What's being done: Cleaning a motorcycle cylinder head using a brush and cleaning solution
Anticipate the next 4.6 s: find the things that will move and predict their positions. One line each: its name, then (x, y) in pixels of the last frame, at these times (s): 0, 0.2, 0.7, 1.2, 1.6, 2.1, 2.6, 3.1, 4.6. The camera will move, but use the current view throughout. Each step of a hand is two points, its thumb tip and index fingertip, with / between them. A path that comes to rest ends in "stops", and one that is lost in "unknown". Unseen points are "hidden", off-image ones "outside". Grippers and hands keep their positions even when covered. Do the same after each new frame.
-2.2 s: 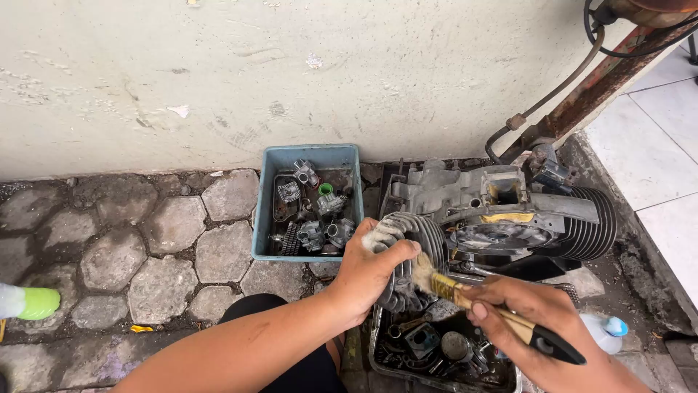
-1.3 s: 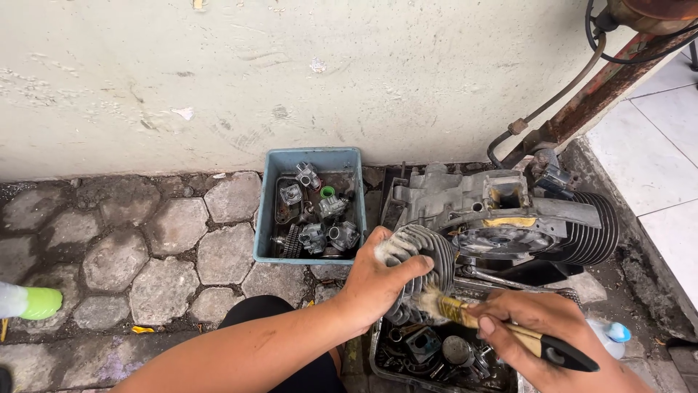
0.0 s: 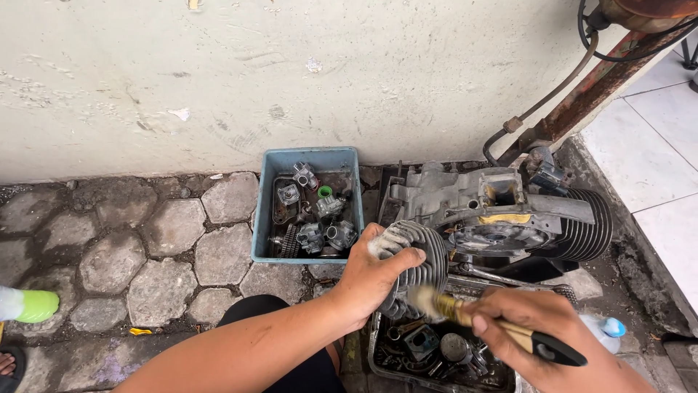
finned metal cylinder head: (410, 269) (409, 267) (412, 268) (412, 268) (416, 271) (437, 264) (453, 264) (454, 266) (417, 240)
wooden paintbrush with black tip: (491, 324) (500, 315) (493, 317) (494, 321) (525, 291) (506, 243) (520, 242) (515, 247) (508, 333)
left hand: (422, 255)/(399, 248) (422, 254)/(399, 247) (422, 255)/(400, 248) (425, 257)/(399, 244) (426, 258)/(400, 239) (408, 245)/(404, 221) (417, 227)/(407, 222) (448, 235)/(404, 224) (424, 239)/(386, 202)
right hand: (475, 327)/(466, 322) (484, 319)/(478, 314) (474, 320)/(463, 308) (476, 320)/(464, 312) (517, 297)/(502, 288) (501, 246)/(480, 228) (504, 238)/(487, 224) (497, 251)/(488, 229) (491, 336)/(488, 337)

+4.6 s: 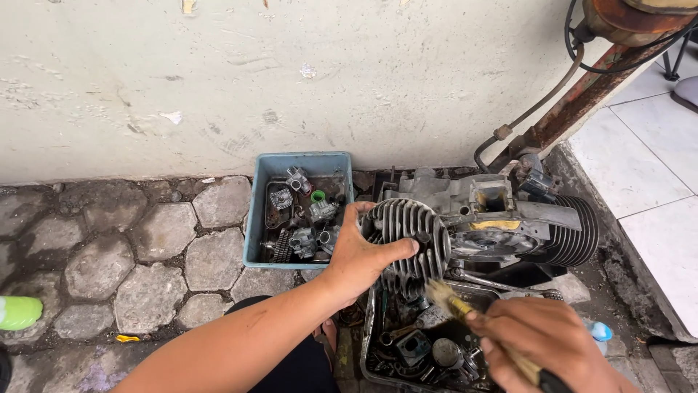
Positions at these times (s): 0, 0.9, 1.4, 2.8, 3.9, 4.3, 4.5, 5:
finned metal cylinder head: (408, 246) (503, 310) (554, 315) (433, 237) (277, 206) (287, 200) (287, 203) (300, 200)
wooden paintbrush with black tip: (496, 338) (516, 239) (523, 243) (380, 195) (214, 199) (229, 195) (230, 194) (241, 191)
plastic bottle of green cleaning solution: (594, 337) (594, 337) (594, 337) (614, 283) (562, 232) (433, 262) (522, 237) (453, 256)
left hand: (415, 246)/(377, 208) (489, 317)/(511, 250) (548, 323)/(537, 262) (427, 244)/(415, 191) (271, 204)/(259, 176) (282, 192)/(266, 178) (283, 201)/(271, 184) (299, 200)/(282, 177)
right hand: (480, 342)/(477, 342) (552, 248)/(531, 239) (591, 341)/(644, 307) (598, 271)/outside (670, 245)/(687, 208) (413, 276)/(424, 218) (590, 239)/(682, 212) (439, 271)/(475, 214)

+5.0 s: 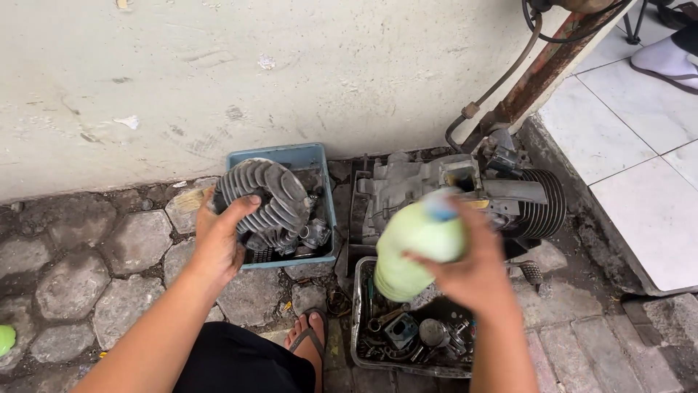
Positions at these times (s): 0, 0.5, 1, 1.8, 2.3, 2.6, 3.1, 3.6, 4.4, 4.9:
finned metal cylinder head: (262, 203) (279, 203) (313, 216) (323, 223) (347, 238) (353, 240) (352, 250) stops
wooden paintbrush with black tip: (196, 200) (215, 195) (250, 193) (264, 199) (292, 197) (303, 196) (306, 202) stops
plastic bottle of green cleaning solution: (419, 247) (651, 180) (522, 186) (487, 101) (488, 280) (478, 289) (480, 287) (478, 300) (479, 291) (470, 301)
left hand: (258, 204)/(242, 181) (275, 202)/(257, 177) (312, 215)/(293, 185) (326, 222)/(295, 187) (353, 242)/(327, 199) (359, 249)/(337, 201) (360, 260)/(340, 208) stops
right hand: (409, 261)/(440, 201) outside (652, 186)/(683, 179) (466, 129)/(490, 73) (474, 290)/(467, 269) (461, 306)/(448, 275) (457, 297)/(450, 273) (453, 312)/(449, 284) (456, 301)/(461, 277) (448, 313)/(448, 288)

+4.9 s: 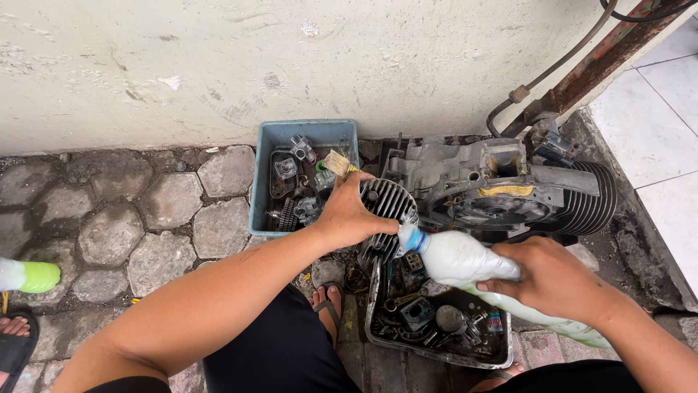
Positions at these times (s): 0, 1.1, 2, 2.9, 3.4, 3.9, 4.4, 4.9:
finned metal cylinder head: (386, 216) (389, 226) (389, 233) (399, 250) (397, 235) (398, 229) (405, 251) (401, 243)
wooden paintbrush with black tip: (345, 167) (361, 171) (371, 174) (398, 195) (384, 176) (373, 168) (398, 192) (398, 192)
plastic bottle of green cleaning solution: (504, 284) (510, 276) (513, 286) (520, 281) (525, 291) (529, 297) (521, 286) (528, 300)
left hand: (393, 227)/(373, 180) (398, 248)/(386, 189) (396, 259)/(389, 196) (395, 290)/(410, 215) (395, 269)/(404, 199) (398, 255)/(398, 187) (400, 289)/(414, 215) (398, 285)/(408, 205)
right hand: (479, 293)/(481, 269) (486, 281)/(497, 265) (489, 291)/(489, 262) (496, 284)/(503, 263) (503, 295)/(514, 278) (503, 304)/(504, 281) (500, 292)/(501, 270) (492, 304)/(505, 294)

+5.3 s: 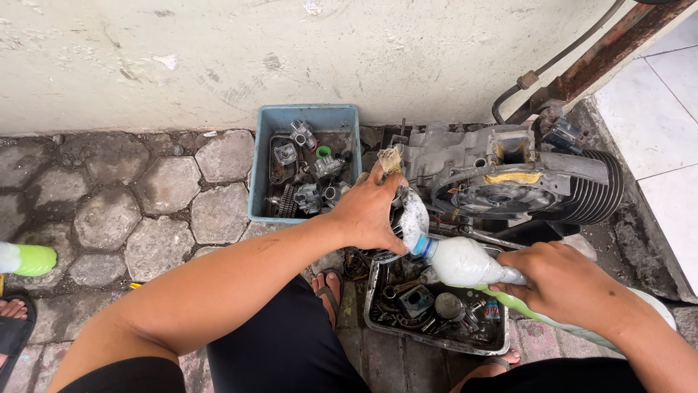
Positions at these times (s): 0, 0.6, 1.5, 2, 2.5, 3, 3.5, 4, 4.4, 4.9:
finned metal cylinder head: (399, 223) (429, 212) (465, 230) (464, 248) (434, 241) (401, 203) (404, 203) (408, 211) (408, 218) (413, 215)
wooden paintbrush with black tip: (390, 164) (395, 147) (439, 165) (465, 173) (552, 167) (486, 247) (474, 240) (495, 213) (484, 231) (492, 241)
plastic bottle of green cleaning solution: (532, 288) (579, 294) (554, 290) (637, 266) stops
left hand: (406, 257)/(402, 178) (432, 224)/(422, 166) (452, 254)/(455, 180) (442, 267)/(462, 178) (423, 277)/(430, 188) (402, 239)/(398, 162) (406, 239)/(400, 164) (404, 253)/(413, 177) (400, 257)/(414, 183) (414, 246)/(411, 172)
right hand: (492, 292)/(497, 279) (572, 306)/(565, 286) (558, 312)/(568, 304) (544, 266)/(514, 188) (565, 161)/(551, 132) (482, 268)/(464, 245) (472, 252)/(454, 241) (491, 228)/(478, 214) (481, 248)/(463, 224) (484, 260)/(468, 246)

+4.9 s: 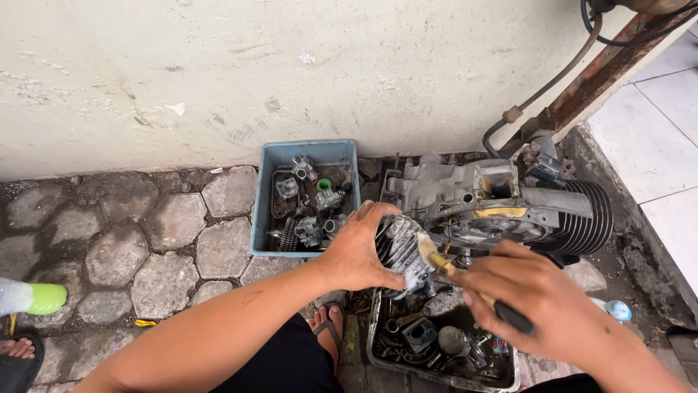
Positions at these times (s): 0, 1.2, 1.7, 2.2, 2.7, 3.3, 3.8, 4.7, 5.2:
finned metal cylinder head: (401, 254) (392, 238) (393, 239) (394, 226) (399, 218) (388, 213) (409, 204) (465, 196) (440, 189)
wooden paintbrush with black tip: (471, 284) (452, 302) (452, 287) (487, 279) (471, 315) (505, 293) (494, 194) (595, 161) (535, 236)
left hand: (402, 286)/(398, 212) (401, 247)/(375, 202) (408, 249)/(379, 200) (393, 222)/(356, 189) (388, 217)/(354, 187) (382, 210)/(344, 187) (393, 194)/(385, 185) (438, 176)/(427, 192) (424, 162)/(392, 191)
right hand: (465, 303)/(448, 290) (447, 315)/(437, 311) (447, 297)/(439, 288) (489, 303)/(470, 270) (482, 350)/(472, 338) (501, 309)/(495, 292) (495, 215)/(474, 194) (629, 170)/(593, 151) (528, 250)/(541, 233)

